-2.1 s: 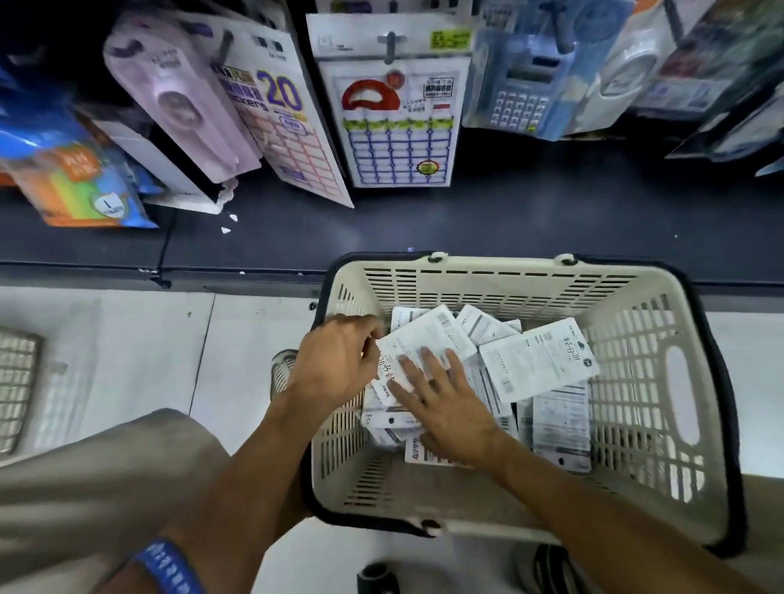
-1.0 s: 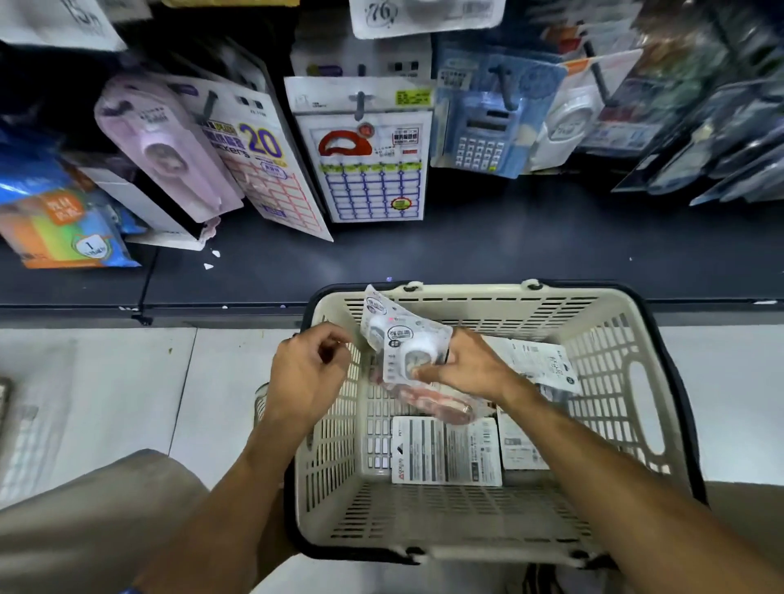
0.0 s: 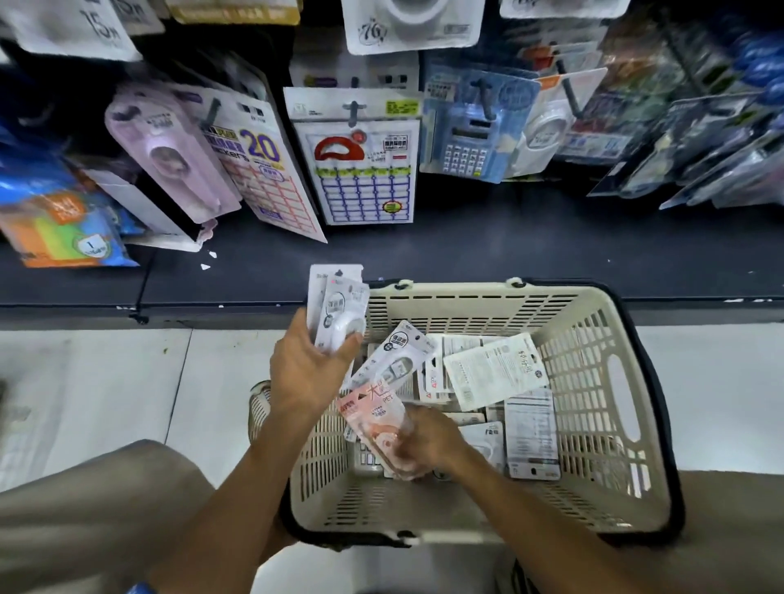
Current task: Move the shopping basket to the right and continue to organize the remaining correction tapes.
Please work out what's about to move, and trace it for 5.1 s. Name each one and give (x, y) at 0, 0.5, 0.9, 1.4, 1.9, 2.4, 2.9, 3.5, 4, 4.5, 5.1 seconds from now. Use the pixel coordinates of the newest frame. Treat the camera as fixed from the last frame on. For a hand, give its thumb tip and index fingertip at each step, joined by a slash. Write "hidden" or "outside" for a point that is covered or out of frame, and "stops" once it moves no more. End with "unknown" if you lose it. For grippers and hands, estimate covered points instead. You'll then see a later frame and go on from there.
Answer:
pink correction tape pack: (380, 426) (392, 360) (369, 375) (371, 378) (415, 363) (728, 132) outside hidden hidden hidden hidden
peach correction tape pack: hidden hidden hidden hidden (535, 328) hidden outside outside hidden hidden hidden
purple 30m correction tape pack: hidden hidden hidden hidden (571, 288) outside outside hidden hidden outside hidden
white BoBo correction tape pack: (323, 294) (352, 370) (331, 357) (331, 357) hidden hidden hidden hidden hidden hidden hidden
white BoBo correction tape pack: (495, 371) (495, 371) (495, 371) (478, 353) hidden hidden hidden hidden hidden hidden hidden
left hand: (362, 334)/(327, 311) (403, 357)/(382, 349) (390, 385)/(342, 356) (390, 390)/(343, 354) (441, 382)/(405, 344) outside/(707, 83) outside outside outside unknown
right hand: (397, 450)/(395, 427) (401, 382)/(397, 356) (439, 432)/(427, 370) (482, 386)/(479, 341) (537, 339)/(524, 322) outside outside outside outside outside outside

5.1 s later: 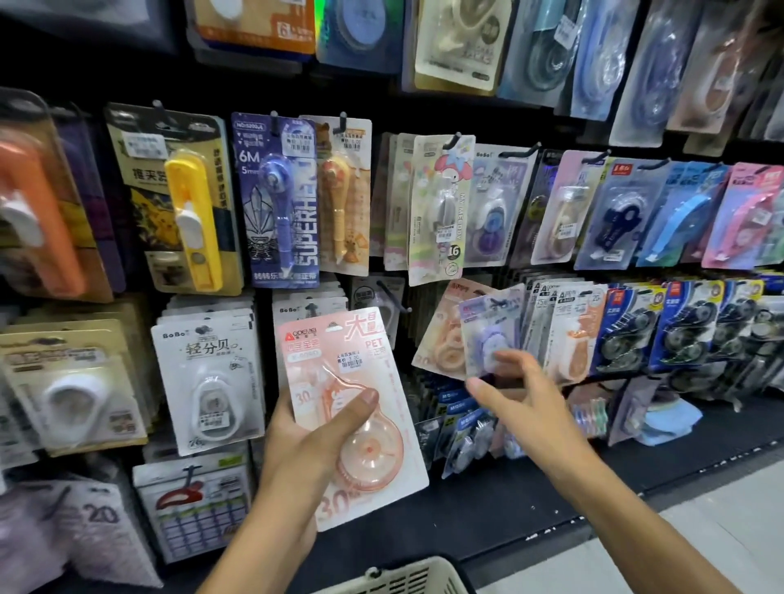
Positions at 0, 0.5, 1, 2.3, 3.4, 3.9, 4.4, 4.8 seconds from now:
pink correction tape pack: (352, 414) (501, 341) (524, 358) (471, 328) stops
purple 30m correction tape pack: (492, 333) (478, 333) (463, 334) hidden hidden hidden hidden hidden
small white correction tape pack: hidden (349, 407) (351, 412) (398, 331) stops
white BoBo correction tape pack: hidden (370, 410) (372, 410) (319, 398) (312, 341) stops
left hand: (385, 409)/(344, 374) (369, 414)/(347, 370) (372, 416)/(345, 370) (312, 386)/(299, 364) outside outside outside outside
right hand: (460, 383)/(479, 357) (515, 349)/(516, 352) (543, 361)/(547, 374) (325, 412)/(327, 397) outside outside outside outside

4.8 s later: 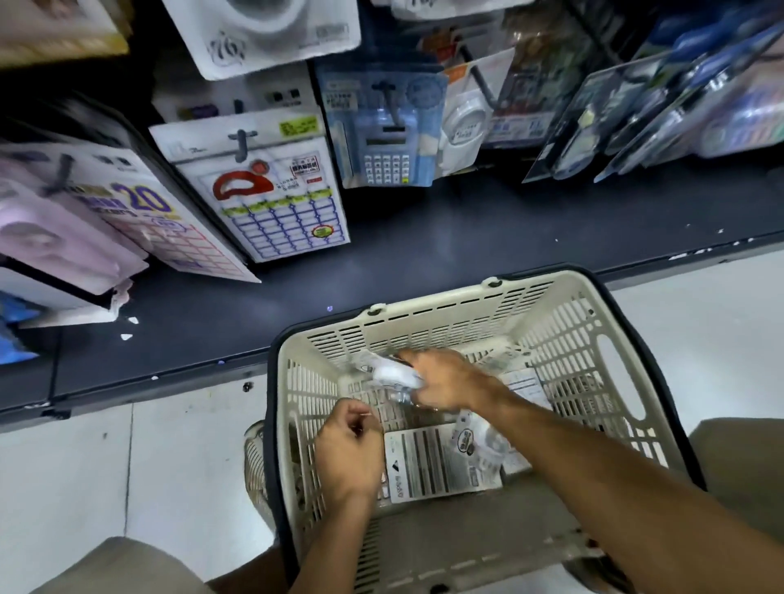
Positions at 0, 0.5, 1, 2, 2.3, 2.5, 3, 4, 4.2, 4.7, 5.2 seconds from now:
light blue 30m correction tape pack: (390, 371) (456, 272) outside outside outside stops
white correction tape pack with round logo: hidden hidden (563, 127) (613, 94) outside outside outside outside outside outside outside
left hand: (372, 420)/(374, 411) (527, 273)/(466, 197) unknown
right hand: (410, 397)/(402, 374) (519, 124)/(495, 120) unknown

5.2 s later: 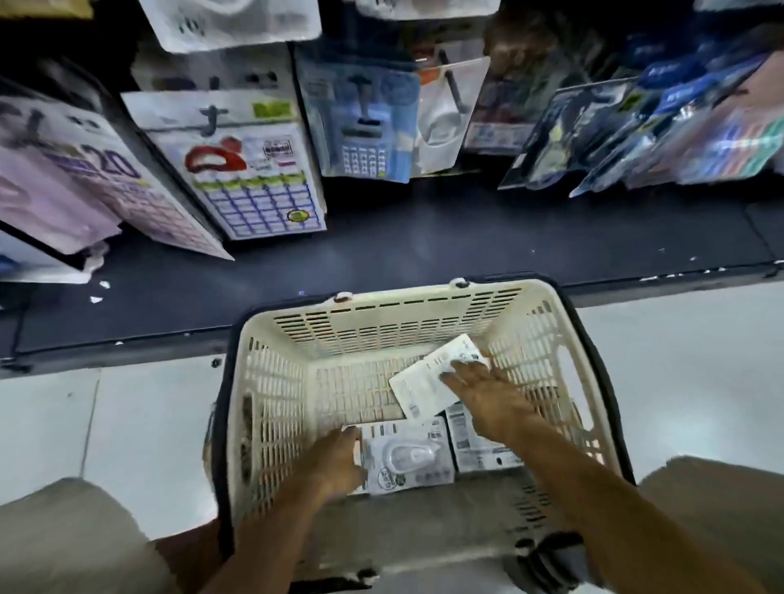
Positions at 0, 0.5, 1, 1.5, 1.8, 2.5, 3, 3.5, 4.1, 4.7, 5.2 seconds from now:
white BoBo correction tape pack: (437, 377) (422, 386) (425, 378) (391, 444) (371, 440) (444, 437) (490, 505) (509, 263) outside outside outside
pink correction tape pack: (463, 441) (463, 441) (463, 441) (463, 441) (449, 418) (566, 391) outside hidden hidden hidden hidden
small white correction tape pack: (492, 443) (492, 443) (492, 443) (492, 443) (485, 430) (506, 390) (554, 429) hidden hidden hidden hidden
small white correction tape pack: (408, 457) (409, 449) (372, 438) hidden hidden hidden hidden hidden hidden hidden hidden
pink correction tape pack with printed back: (365, 451) (377, 430) (387, 412) (399, 392) (383, 385) (438, 339) (473, 339) outside hidden hidden hidden
left hand: (365, 473)/(358, 435) (411, 461)/(384, 436) (380, 446)/(381, 418) (406, 434)/(396, 428) (389, 435)/(378, 415) (445, 404)/(435, 370) (504, 471)/(483, 393) (606, 167)/(497, 36) unknown
right hand: (485, 404)/(445, 364) (436, 405)/(433, 376) (432, 368)/(423, 363) (454, 409)/(442, 361) (460, 392)/(452, 367) (529, 306)/(533, 299) (626, 262)/(587, 279) unknown

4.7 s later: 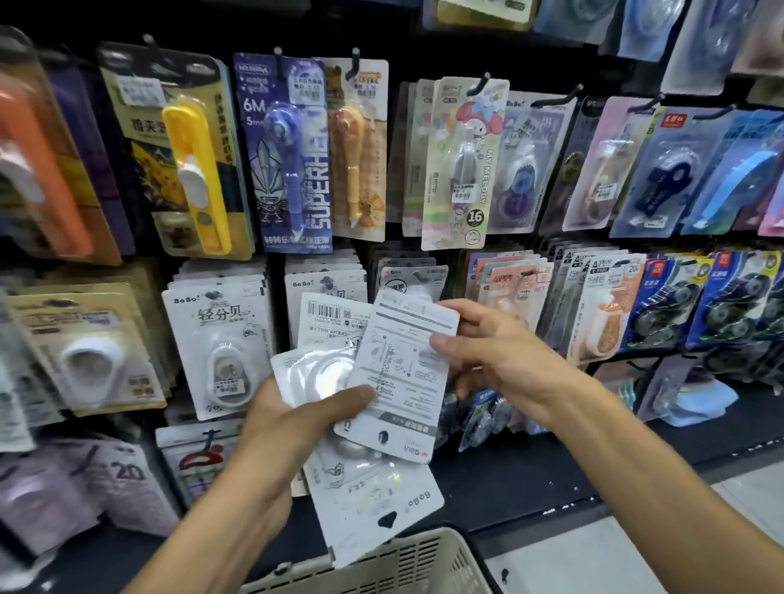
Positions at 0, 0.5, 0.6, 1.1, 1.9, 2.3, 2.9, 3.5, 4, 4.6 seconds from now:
white BoBo correction tape pack: (355, 453) (352, 452) (347, 451) (331, 460) (332, 453) (334, 447) (332, 445) (311, 425) (291, 405) (288, 417)
small white correction tape pack: (399, 375) (367, 356) (364, 358) (374, 380) (438, 330) (437, 331) (381, 312) stops
small white correction tape pack: hidden hidden hidden hidden (375, 397) (378, 394) (354, 447) (330, 498) (354, 380) (435, 309)
pink correction tape pack with printed back: (331, 331) (294, 345) (289, 345) (303, 333) (306, 329) (305, 321) (296, 321) (259, 333) (214, 312) (244, 313)
left hand: (370, 403)/(364, 375) (338, 374)/(348, 359) (339, 377)/(346, 361) (352, 396)/(334, 363) (348, 394)/(337, 363) (351, 386)/(334, 355) (344, 380)/(327, 348) (300, 355)/(304, 343) (264, 337)/(262, 313) (282, 353)/(278, 327)
right hand: (434, 332)/(428, 332) (435, 372)/(437, 380) (429, 379)/(432, 392) (390, 392)/(394, 351) (448, 325)/(457, 299) (446, 322)/(454, 297) (350, 394)/(362, 362) (346, 420)/(364, 406) (380, 374)/(363, 355) (456, 313)/(471, 278)

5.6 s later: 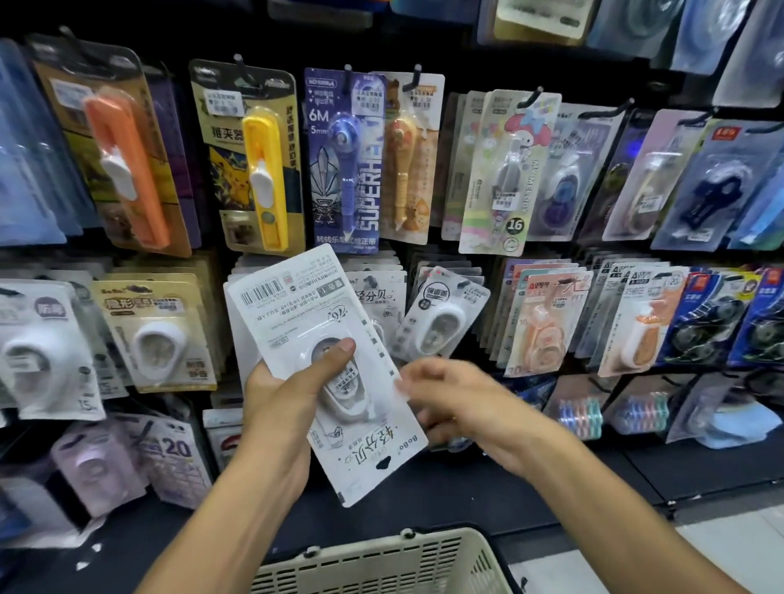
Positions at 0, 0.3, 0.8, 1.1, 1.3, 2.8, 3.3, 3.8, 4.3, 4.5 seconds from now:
white BoBo correction tape pack: (349, 407) (403, 358) (373, 340) (359, 350) (365, 349) hidden hidden (371, 328) stops
pink correction tape pack with printed back: (300, 312) (263, 343) (249, 320) (260, 314) (262, 314) (378, 359) (367, 339) (526, 315) (581, 351) (589, 345)
left hand: (349, 349)/(332, 326) (293, 325)/(278, 311) (266, 319)/(252, 299) (271, 319)/(267, 295) (275, 320)/(271, 297) (324, 375)/(320, 303) (335, 383)/(328, 312) (361, 390)/(355, 321) (383, 408)/(382, 340) (384, 407)/(383, 338)
right hand: (394, 400)/(390, 399) (454, 342)/(449, 335) (361, 275)/(363, 281) (358, 277)/(356, 277) (365, 280)/(358, 283) (389, 361)/(390, 331) (375, 353)/(385, 330) (551, 330)/(553, 298) (600, 359)/(592, 324) (608, 348)/(599, 315)

